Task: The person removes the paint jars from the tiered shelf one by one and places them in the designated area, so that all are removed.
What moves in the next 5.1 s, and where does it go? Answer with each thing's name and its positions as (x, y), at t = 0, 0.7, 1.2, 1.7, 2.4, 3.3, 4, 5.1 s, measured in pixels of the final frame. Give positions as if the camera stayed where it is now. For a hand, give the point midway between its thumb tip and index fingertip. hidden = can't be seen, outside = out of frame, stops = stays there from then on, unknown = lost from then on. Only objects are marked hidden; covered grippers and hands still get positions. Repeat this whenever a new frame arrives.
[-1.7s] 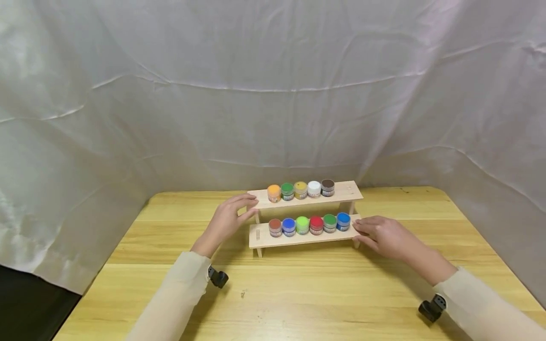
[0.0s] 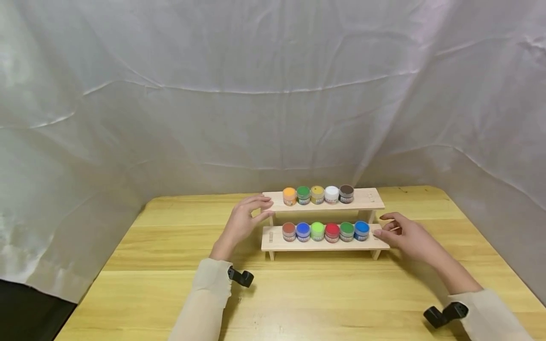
orange paint jar: (289, 196) (289, 196) (289, 196) (289, 195) (278, 200) (249, 217) (241, 218) (247, 231)
left hand: (274, 209) (275, 208) (278, 199) (293, 192) (283, 198) (255, 215) (247, 216) (253, 229)

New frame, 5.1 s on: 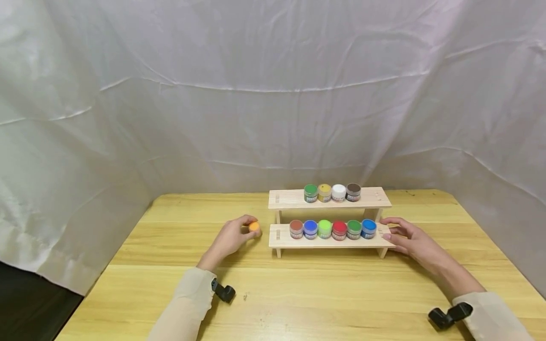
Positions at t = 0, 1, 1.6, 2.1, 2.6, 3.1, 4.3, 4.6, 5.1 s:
green paint jar: (311, 193) (311, 193) (311, 193) (311, 193) (311, 193) (311, 193) (268, 205) (254, 208) (243, 212)
left hand: (261, 227) (262, 224) (271, 206) (302, 193) (315, 190) (318, 191) (275, 202) (261, 206) (249, 209)

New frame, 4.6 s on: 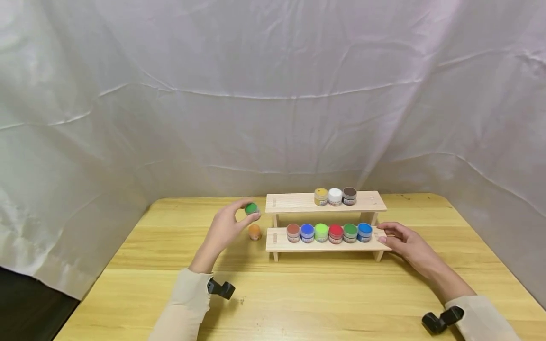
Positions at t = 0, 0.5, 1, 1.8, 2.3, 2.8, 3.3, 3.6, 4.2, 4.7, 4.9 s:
green paint jar: (252, 211) (240, 215) (236, 221) (240, 232) stops
left hand: (259, 209) (246, 213) (241, 218) (245, 228) (247, 230) (246, 224) (255, 215) (268, 208) (302, 197) (315, 191) (320, 190)

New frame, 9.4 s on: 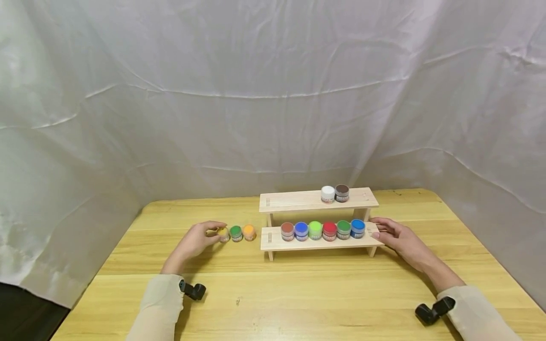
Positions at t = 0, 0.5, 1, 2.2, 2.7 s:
left hand: (228, 232) (229, 232) (229, 226) (280, 198) (304, 192)

